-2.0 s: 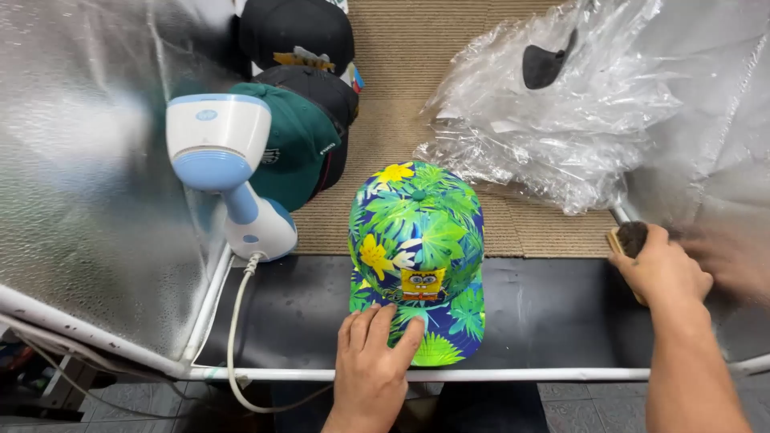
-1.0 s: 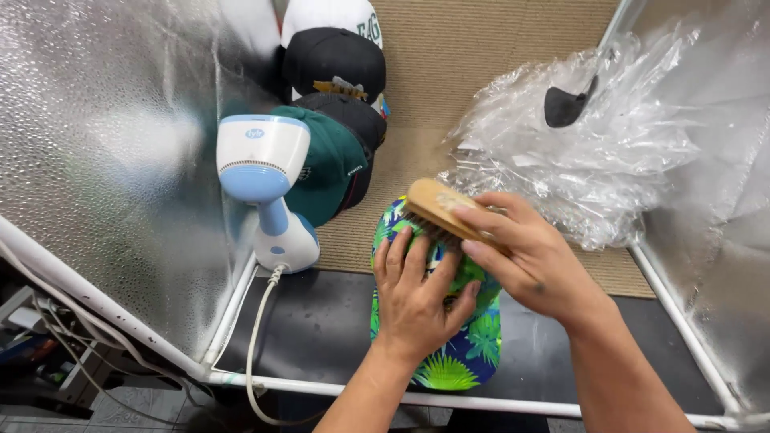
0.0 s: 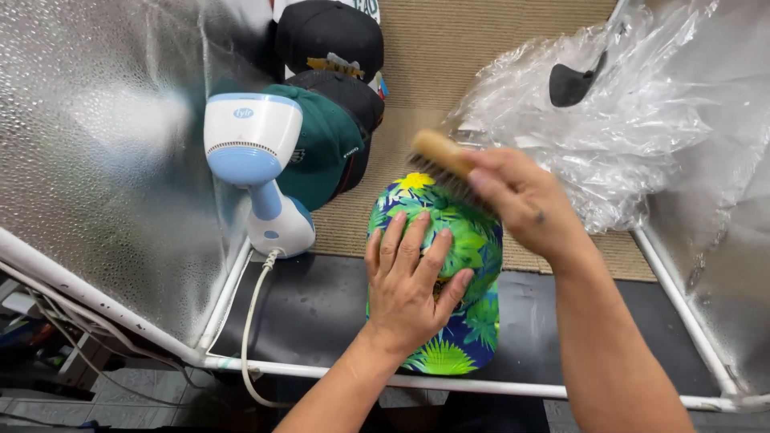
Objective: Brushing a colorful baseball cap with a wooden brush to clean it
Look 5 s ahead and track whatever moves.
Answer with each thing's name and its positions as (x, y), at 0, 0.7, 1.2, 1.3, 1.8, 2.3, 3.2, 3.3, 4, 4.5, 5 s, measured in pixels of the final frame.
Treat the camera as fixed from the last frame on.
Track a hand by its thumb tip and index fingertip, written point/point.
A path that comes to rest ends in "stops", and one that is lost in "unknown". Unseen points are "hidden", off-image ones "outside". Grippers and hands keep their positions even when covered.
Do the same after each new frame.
wooden brush: (452, 164) (453, 163) (450, 168) (483, 182) (469, 172) (519, 225) (483, 195) (473, 169) (424, 190) (426, 187) (462, 159)
left hand: (470, 273)/(449, 231) (468, 275)/(448, 238) (468, 276)/(448, 236) (470, 275)/(449, 235) (467, 273)/(446, 234) (451, 248)/(434, 218) (393, 210)/(395, 190) (392, 210)/(396, 190) (390, 213)/(386, 189) stops
right hand: (472, 175)/(463, 157) (456, 157)/(455, 159) (457, 163)/(451, 155) (477, 179)/(478, 176) (478, 167)/(474, 163) (536, 228)/(537, 202) (494, 213)/(494, 189) (482, 198)/(484, 170) (437, 203)/(429, 185) (446, 201)/(434, 185) (473, 160)/(463, 150)

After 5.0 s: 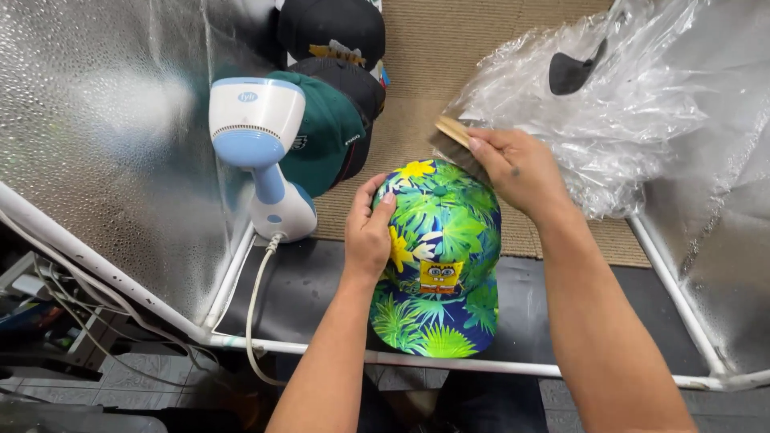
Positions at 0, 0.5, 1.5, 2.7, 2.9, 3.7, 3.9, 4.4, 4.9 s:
wooden brush: (462, 142) (486, 179) (482, 167) (476, 190) (401, 156) (377, 161) (440, 179) (386, 187) (357, 236)
left hand: (390, 196)/(386, 178) (389, 194)/(386, 178) (392, 195)/(388, 177) (466, 212)/(474, 183) (408, 157)/(404, 161) (378, 163)/(370, 159) (433, 200)/(428, 192) (381, 217)/(372, 183) (360, 244)/(354, 241)
right hand: (472, 143)/(463, 134) (479, 171)/(481, 182) (493, 164)/(497, 169) (416, 273)/(437, 232) (425, 268)/(438, 233) (437, 263)/(437, 234) (482, 222)/(474, 208) (431, 156)/(426, 158) (431, 155)/(429, 158)

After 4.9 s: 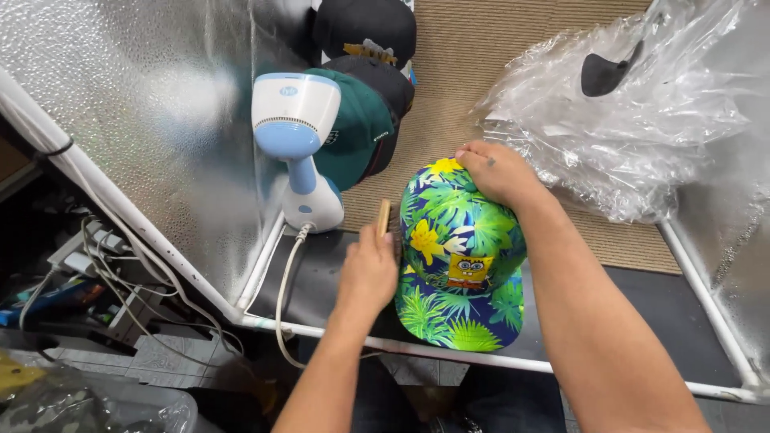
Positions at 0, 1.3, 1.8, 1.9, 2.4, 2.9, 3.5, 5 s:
wooden brush: (386, 229) (404, 171) (403, 151) (452, 153) (491, 162) (506, 159) (480, 165) (379, 216)
left hand: (389, 235)/(382, 233) (406, 176)/(400, 178) (407, 159)/(396, 151) (444, 165)/(438, 151) (486, 170)/(479, 156) (494, 165)/(491, 142) (475, 186)/(471, 177) (392, 240)/(364, 214)
right hand: (461, 152)/(458, 155) (512, 116)/(508, 111) (514, 107)/(515, 107) (529, 112)/(522, 111) (437, 268)/(456, 227) (437, 264)/(456, 227) (454, 266)/(498, 229) (501, 232)/(500, 232)

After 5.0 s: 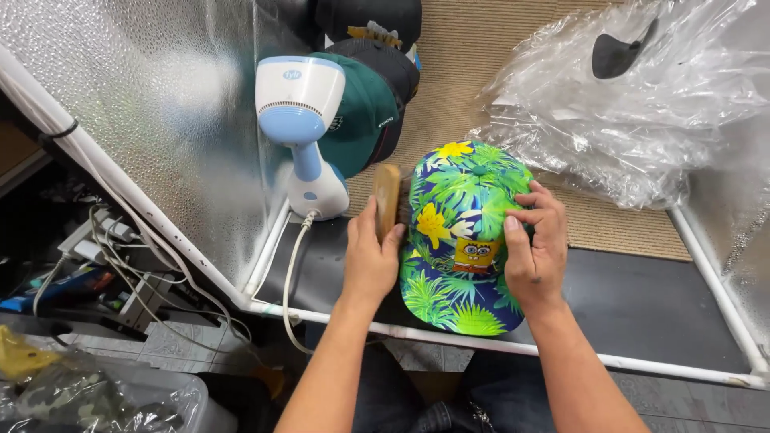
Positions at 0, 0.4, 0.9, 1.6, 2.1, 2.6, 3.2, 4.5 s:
wooden brush: (387, 202) (393, 186) (444, 172) (440, 171) (444, 161) (447, 170) (384, 192) (389, 199)
left hand: (400, 226)/(371, 200) (401, 213)/(377, 185) (448, 206)/(429, 174) (440, 201)/(423, 176) (443, 188)/(425, 165) (447, 207)/(435, 180) (384, 206)/(371, 195) (390, 214)/(377, 206)
right hand: (512, 217)/(511, 217) (513, 216)/(510, 217) (514, 214)/(511, 215) (515, 213)/(512, 214) (515, 213)/(514, 214) (516, 213)/(513, 215) (515, 203)/(517, 194) (491, 146)/(499, 156)

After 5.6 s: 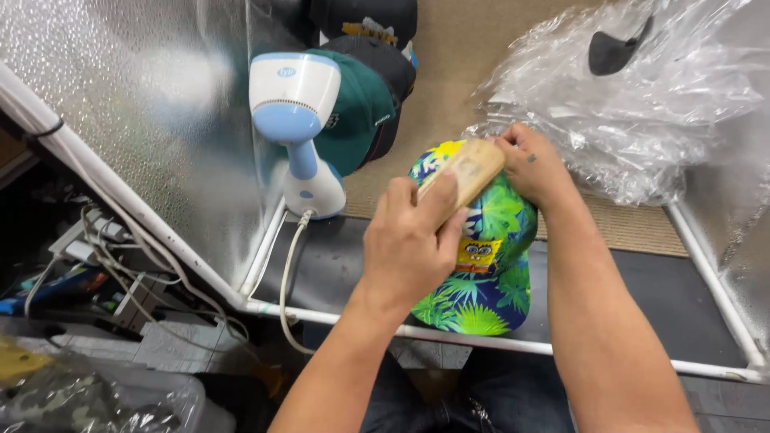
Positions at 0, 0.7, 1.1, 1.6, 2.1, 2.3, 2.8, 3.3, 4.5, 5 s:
wooden brush: (463, 176) (444, 146) (396, 145) (463, 140) (421, 126) (499, 148) (435, 119) (408, 142) (506, 213) (402, 214)
left hand: (464, 212)/(453, 175) (443, 170)/(434, 151) (398, 162)/(383, 152) (452, 150)/(442, 137) (423, 137)/(408, 127) (483, 162)/(488, 141) (434, 118)/(424, 118) (407, 138)/(400, 144) (490, 251)/(488, 208) (392, 244)/(377, 206)
right hand: (490, 142)/(496, 154) (488, 145)/(500, 155) (492, 140)/(500, 151) (476, 195)/(506, 153) (503, 192)/(521, 202) (448, 237)/(474, 205) (445, 240)/(475, 205) (449, 243)/(486, 206) (463, 134)/(459, 140) (459, 138)/(456, 144)

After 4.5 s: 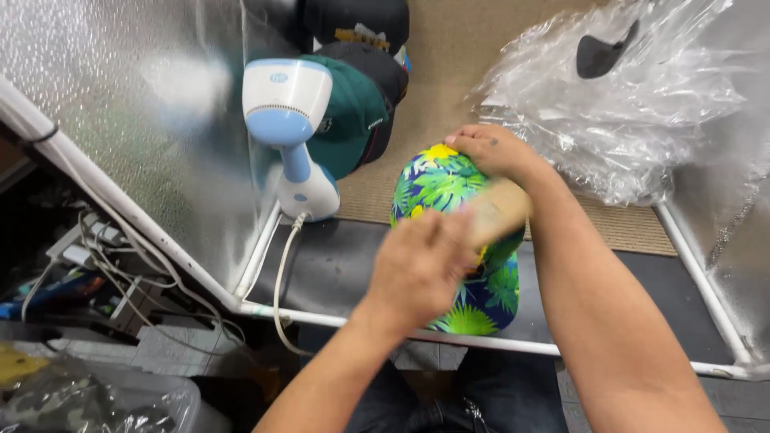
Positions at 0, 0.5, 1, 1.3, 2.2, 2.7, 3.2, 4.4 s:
wooden brush: (488, 216) (391, 219) (392, 226) (376, 217) (477, 214) (395, 174) (413, 179) (485, 146)
left hand: (474, 254)/(472, 211) (382, 249)/(365, 211) (375, 251)/(364, 214) (371, 243)/(347, 207) (476, 252)/(453, 200) (397, 199)/(378, 173) (414, 195)/(392, 175) (477, 156)/(471, 143)
right hand: (450, 139)/(447, 145) (445, 143)/(443, 149) (446, 146)/(444, 150) (445, 145)/(441, 148) (449, 144)/(448, 151) (445, 139)/(440, 147) (445, 143)/(442, 151) (460, 230)/(476, 205)

